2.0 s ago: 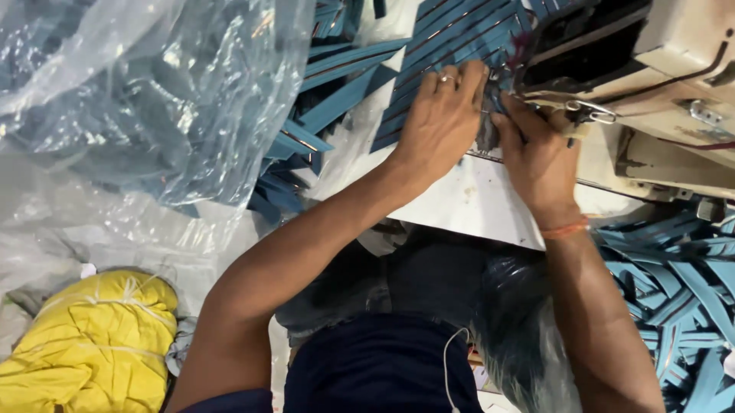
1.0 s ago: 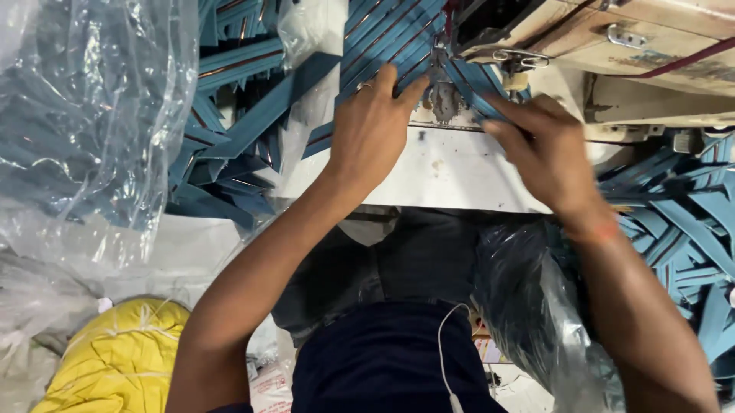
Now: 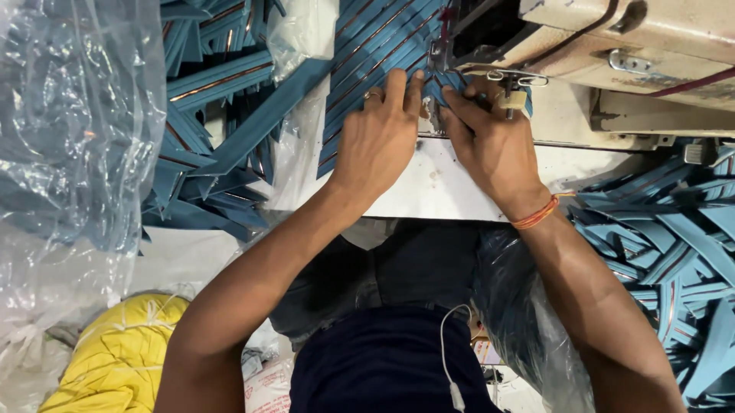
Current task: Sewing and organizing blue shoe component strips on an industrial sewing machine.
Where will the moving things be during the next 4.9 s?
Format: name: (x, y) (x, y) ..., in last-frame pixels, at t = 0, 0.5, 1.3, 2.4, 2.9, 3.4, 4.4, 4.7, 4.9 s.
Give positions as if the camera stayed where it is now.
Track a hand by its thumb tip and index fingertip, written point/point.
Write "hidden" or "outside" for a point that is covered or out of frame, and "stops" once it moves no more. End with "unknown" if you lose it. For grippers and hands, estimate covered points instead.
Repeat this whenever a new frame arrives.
chain of stitched blue strips: (388, 40) (382, 31) (385, 53) (397, 34) (391, 24) (398, 16) (395, 44) stops
long blue strip: (339, 149) (340, 137) (365, 116) hidden hidden hidden hidden hidden hidden
short blue strip: (448, 94) (444, 89) (478, 132) hidden hidden hidden hidden hidden hidden
long blue strip: hidden hidden (303, 85) (340, 143) (338, 134) (346, 127) hidden hidden hidden
short blue strip: hidden hidden (601, 206) (452, 97) (447, 82) (452, 75) (490, 124) hidden hidden
long blue strip: hidden hidden hidden hidden hidden hidden (369, 140) (335, 155) (330, 159)
short blue strip: hidden hidden hidden hidden hidden hidden (618, 203) (512, 135) (490, 137)
left hand: (399, 113)/(411, 71) (403, 96)/(413, 55) (297, 106)/(288, 87) (402, 114)/(419, 73) (406, 104)/(415, 63) (412, 88)/(419, 52) (417, 127)/(418, 104) (418, 123)/(411, 95) (401, 129)/(410, 94)
right hand: (448, 116)/(446, 95) (449, 103)/(450, 83) (616, 216)/(620, 201) (451, 117)/(443, 96) (452, 102)/(443, 81) (452, 89)/(455, 75) (613, 205)/(621, 192) (479, 117)/(477, 103) (470, 145)/(452, 111)

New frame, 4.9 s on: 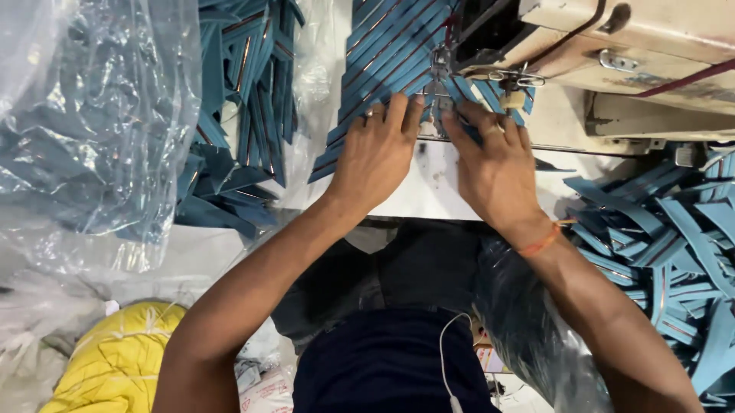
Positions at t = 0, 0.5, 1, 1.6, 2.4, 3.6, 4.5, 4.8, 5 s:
chain of stitched blue strips: (396, 52) (397, 42) (396, 35) (394, 22) (394, 48) (394, 48) (394, 37) (394, 30) (392, 29)
long blue strip: (335, 158) (346, 151) (345, 144) (345, 134) (370, 117) hidden hidden hidden hidden
short blue strip: (488, 135) (491, 130) (483, 119) (482, 109) (473, 134) hidden hidden hidden hidden
long blue strip: hidden hidden hidden hidden (260, 12) (339, 145) (337, 130) (337, 125) (338, 124)
short blue strip: hidden hidden hidden hidden (608, 199) (469, 114) (459, 99) (456, 93) (455, 89)
left hand: (403, 131)/(411, 98) (412, 117)/(414, 86) (412, 109)/(414, 77) (410, 94)/(413, 59) (286, 50)/(295, 22) (406, 129)/(412, 96) (405, 110)/(414, 80) (404, 102)/(414, 72) (403, 98)/(415, 68)
right hand: (469, 145)/(451, 112) (460, 121)/(452, 106) (454, 116)/(444, 92) (459, 107)/(442, 89) (635, 200)/(639, 190) (459, 130)/(463, 104) (445, 122)/(448, 99) (447, 115)/(446, 89) (447, 112)/(446, 85)

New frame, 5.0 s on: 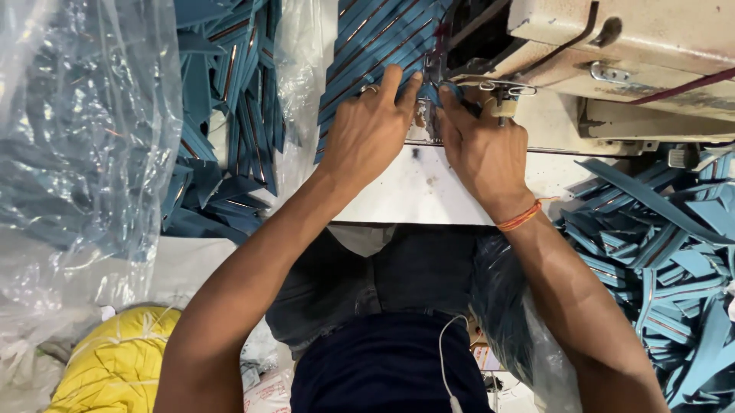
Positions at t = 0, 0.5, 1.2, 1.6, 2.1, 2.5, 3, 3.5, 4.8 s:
chain of stitched blue strips: (388, 37) (387, 41) (403, 75) (403, 75) (391, 59) (388, 45) (386, 42) (386, 35) (381, 59)
long blue strip: (333, 132) (335, 133) (404, 123) (404, 123) hidden hidden hidden hidden hidden
short blue strip: (454, 98) (445, 102) (495, 154) (495, 154) hidden hidden hidden hidden hidden
long blue strip: hidden hidden (253, 107) (329, 138) (344, 162) (343, 157) (339, 148) (343, 142) (363, 102)
short blue strip: hidden hidden (605, 213) (575, 178) (450, 126) (446, 111) (441, 99) (449, 93) hidden
left hand: (400, 104)/(412, 73) (410, 103)/(415, 68) (357, 142)/(350, 141) (373, 154)/(374, 131) (410, 130)/(417, 94) (407, 125)/(414, 88) (405, 114)/(411, 76) (408, 103)/(411, 66) (408, 128)/(410, 103)
right hand: (445, 119)/(444, 92) (454, 123)/(462, 100) (614, 222)/(634, 199) (580, 197)/(583, 178) (451, 147)/(452, 122) (448, 132)/(447, 106) (448, 123)/(445, 99) (450, 111)/(449, 90) (458, 145)/(470, 119)

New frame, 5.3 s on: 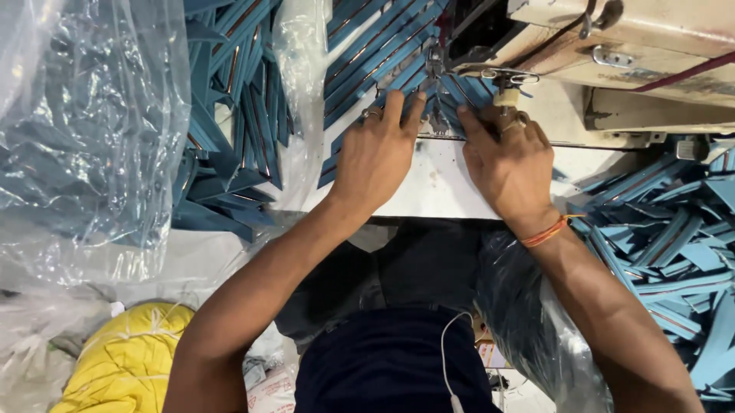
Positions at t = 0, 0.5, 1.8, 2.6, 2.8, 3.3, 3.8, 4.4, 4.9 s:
chain of stitched blue strips: (381, 48) (378, 47) (392, 34) (387, 52) (387, 52) (387, 52) (379, 37) (377, 24) (383, 8)
long blue strip: (339, 158) (337, 157) (335, 135) (375, 121) (375, 121) hidden hidden hidden hidden
short blue strip: (488, 132) (475, 132) (464, 107) hidden hidden hidden hidden hidden hidden
long blue strip: hidden hidden hidden (287, 59) (319, 106) (337, 153) (344, 157) (356, 141) (364, 130)
short blue strip: hidden hidden hidden (459, 122) (459, 123) (477, 126) (470, 114) (450, 89) (454, 90)
left hand: (398, 131)/(415, 94) (398, 127)/(408, 89) (392, 102)/(399, 69) (302, 101)/(304, 76) (338, 126)/(353, 75) (407, 116)/(411, 92) (406, 107)/(411, 84) (414, 84)/(411, 66) (375, 64)/(375, 38)
right hand: (471, 145)/(463, 111) (461, 137)/(449, 100) (462, 131)/(448, 103) (459, 146)/(463, 110) (457, 147)/(466, 103) (449, 130)/(451, 107) (441, 113)/(440, 97) (440, 100)/(442, 78) (473, 112)/(476, 84)

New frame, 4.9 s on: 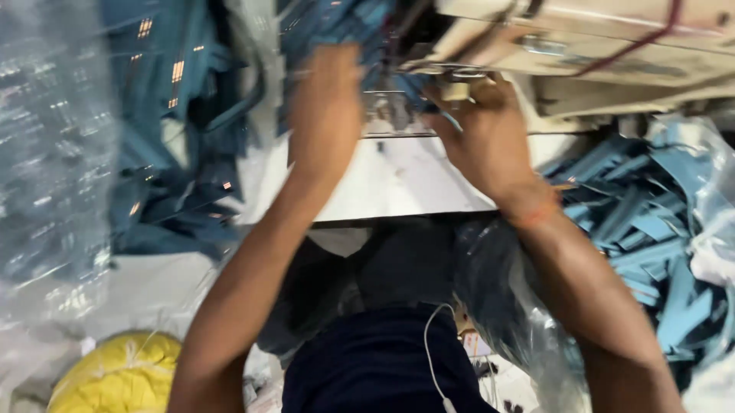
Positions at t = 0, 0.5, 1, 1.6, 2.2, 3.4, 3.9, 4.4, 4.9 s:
chain of stitched blue strips: (350, 25) (358, 70) (358, 70) (354, 50) (353, 44) (362, 65) (362, 65) (355, 51) (352, 45)
long blue strip: (341, 140) (351, 123) hidden hidden hidden hidden hidden hidden hidden
short blue strip: (423, 98) (458, 129) hidden hidden hidden hidden hidden hidden hidden
long blue strip: hidden (290, 157) (341, 124) (322, 141) (323, 128) (369, 124) hidden hidden hidden
short blue strip: hidden (581, 236) (432, 130) (418, 105) (412, 88) (466, 136) hidden hidden hidden
long blue strip: hidden hidden hidden hidden hidden hidden (319, 160) (317, 154) (321, 143)
short blue strip: hidden hidden hidden hidden hidden (573, 219) (478, 153) (417, 114) (411, 100)
left hand: (347, 77)/(345, 53) (297, 163)/(294, 134) (382, 128)/(385, 90) (369, 127)/(383, 88) (373, 113)/(381, 72) (283, 31)/(296, 14) (397, 122)/(394, 104) (385, 122)/(382, 94) (374, 113)/(376, 79)
right hand: (442, 118)/(442, 91) (568, 249)/(588, 235) (421, 136)/(423, 114) (415, 125)/(413, 106) (414, 111)/(412, 92) (585, 233)/(587, 215) (483, 168)/(488, 156) (418, 132)/(414, 107) (413, 118)/(410, 95)

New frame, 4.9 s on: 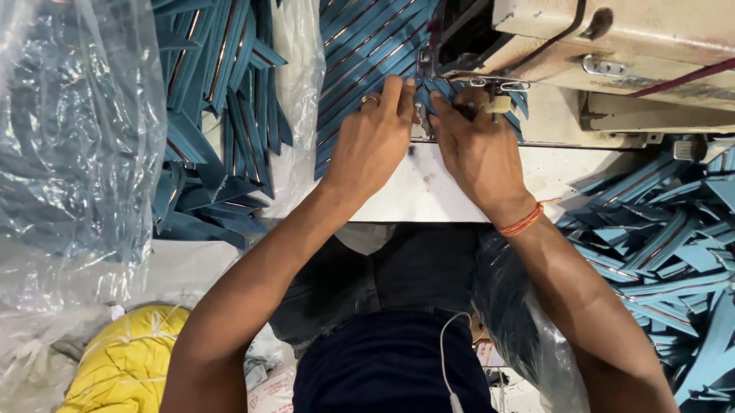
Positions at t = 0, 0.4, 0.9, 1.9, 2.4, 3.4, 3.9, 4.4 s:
chain of stitched blue strips: (373, 46) (374, 41) (385, 63) (385, 63) (385, 63) (375, 60) (372, 53) (376, 42)
long blue strip: (335, 149) (336, 146) (390, 111) (390, 111) hidden hidden hidden hidden
short blue strip: (436, 103) (441, 95) (470, 139) (470, 139) (470, 139) hidden hidden hidden
long blue strip: hidden hidden hidden (322, 156) (317, 179) (327, 172) (325, 167) (329, 155)
short blue strip: hidden hidden hidden hidden (516, 155) (432, 118) (429, 113) (435, 100)
left hand: (395, 116)/(400, 79) (393, 109)/(402, 67) (360, 86)/(362, 63) (344, 162)/(387, 120) (381, 146)/(391, 98) (392, 132)/(394, 90) (392, 125)/(397, 84) (390, 114)/(398, 70)
right hand: (437, 124)/(436, 99) (439, 114)/(437, 88) (489, 151)/(499, 125) (720, 277)/(680, 257) (532, 191)/(539, 170) (437, 140)/(428, 116) (434, 137)/(428, 111) (438, 124)/(431, 97)

